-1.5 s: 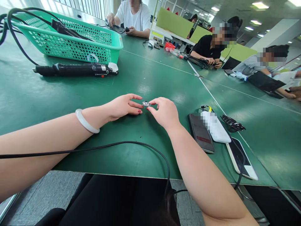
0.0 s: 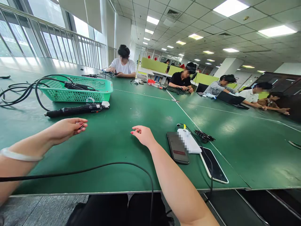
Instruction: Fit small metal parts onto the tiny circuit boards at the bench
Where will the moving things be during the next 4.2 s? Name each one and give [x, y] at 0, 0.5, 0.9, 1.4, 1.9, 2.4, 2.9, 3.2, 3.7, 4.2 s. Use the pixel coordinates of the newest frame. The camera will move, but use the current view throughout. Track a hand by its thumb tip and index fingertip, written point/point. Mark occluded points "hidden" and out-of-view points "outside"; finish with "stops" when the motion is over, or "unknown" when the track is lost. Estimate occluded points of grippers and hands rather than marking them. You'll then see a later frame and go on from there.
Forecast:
tiny circuit board: hidden hidden [62, 136] [54, 132] [89, 131] [107, 130] [123, 128] [126, 129] [130, 130] [130, 131]
right hand: [132, 132]/[132, 129] [131, 132]/[131, 129] [131, 133]/[131, 131] [131, 134]/[131, 132] [131, 135]/[130, 133] [132, 141]/[130, 134] [134, 139]/[130, 137] [133, 138]/[131, 139] [132, 130]/[133, 131] [132, 129]/[132, 130]

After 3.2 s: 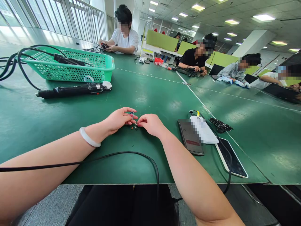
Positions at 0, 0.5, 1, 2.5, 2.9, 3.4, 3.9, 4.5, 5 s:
tiny circuit board: [131, 114] [136, 116] [136, 116] [132, 114] [133, 115] [136, 118] [136, 117] [133, 116] [135, 118]
left hand: [134, 117]/[136, 113] [137, 118]/[139, 115] [139, 118]/[142, 114] [133, 114]/[135, 112] [135, 115]/[135, 113] [138, 118]/[137, 117] [136, 117]/[137, 115] [134, 117]/[134, 114] [136, 119]/[136, 117]
right hand: [139, 124]/[137, 125] [139, 115]/[139, 116] [138, 114]/[138, 115] [137, 122]/[137, 124] [136, 118]/[136, 121] [136, 114]/[136, 116] [138, 112]/[137, 114] [133, 128]/[132, 129] [140, 118]/[136, 119]

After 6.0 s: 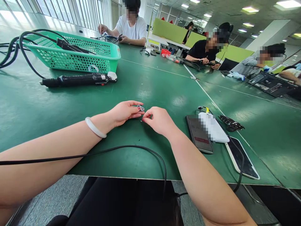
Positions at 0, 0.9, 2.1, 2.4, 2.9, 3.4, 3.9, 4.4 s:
small silver metal clip: [142, 121] [142, 121] [143, 120] [143, 120] [146, 111] hidden hidden hidden
right hand: [145, 118]/[143, 121] [149, 110]/[148, 115] [145, 120]/[141, 120] [145, 120]/[145, 122] [150, 111]/[148, 113] [146, 111]/[144, 114] stops

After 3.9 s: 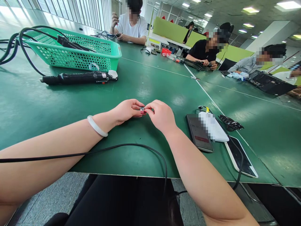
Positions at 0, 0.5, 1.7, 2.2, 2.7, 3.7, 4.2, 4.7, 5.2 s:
right hand: [147, 109]/[145, 112] [148, 108]/[146, 111] [147, 109]/[141, 110] [150, 110]/[148, 110] [147, 118]/[146, 120] [150, 110]/[149, 114] [148, 110]/[147, 115] [146, 111]/[145, 115] [146, 110]/[142, 112]

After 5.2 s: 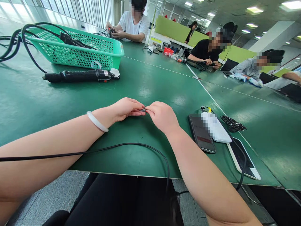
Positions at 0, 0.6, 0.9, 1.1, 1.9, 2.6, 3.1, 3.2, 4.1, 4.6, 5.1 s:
tiny circuit board: [144, 110] [144, 109] [145, 109] [146, 110] [150, 107] [149, 106] [146, 106] [145, 106] [68, 101] [67, 108] [65, 110]
left hand: [146, 107]/[145, 108] [146, 109]/[146, 108] [145, 108]/[146, 108] [146, 110]/[146, 108] [145, 100]/[144, 101] [141, 87]/[148, 92] [148, 106]/[153, 100] [147, 107]/[153, 103] [76, 106]/[76, 101] [68, 111]/[72, 107] [67, 114]/[70, 110]
right hand: [148, 109]/[144, 111] [149, 109]/[145, 111] [149, 109]/[144, 109] [149, 111]/[145, 108] [152, 110]/[151, 107] [151, 109]/[150, 106] [146, 109]/[147, 108] [145, 109]/[146, 108] [149, 105]/[149, 104] [149, 105]/[149, 106] [150, 105]/[149, 107]

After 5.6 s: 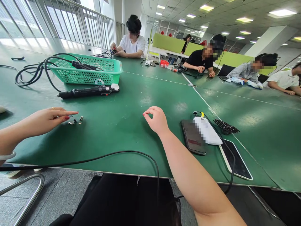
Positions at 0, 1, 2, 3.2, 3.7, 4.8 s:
tiny circuit board: [97, 119] [139, 114] [138, 115] [140, 115] [141, 115] [136, 113]
left hand: [71, 118]/[78, 114] [140, 109]/[143, 111] [138, 115]/[142, 112] [143, 120]/[146, 111] [144, 120]/[146, 111] [136, 112]/[139, 111]
right hand: [144, 114]/[143, 115] [146, 120]/[143, 120] [142, 118]/[143, 116] [142, 114]/[144, 115] [141, 112]/[143, 115] [142, 122]/[142, 123]

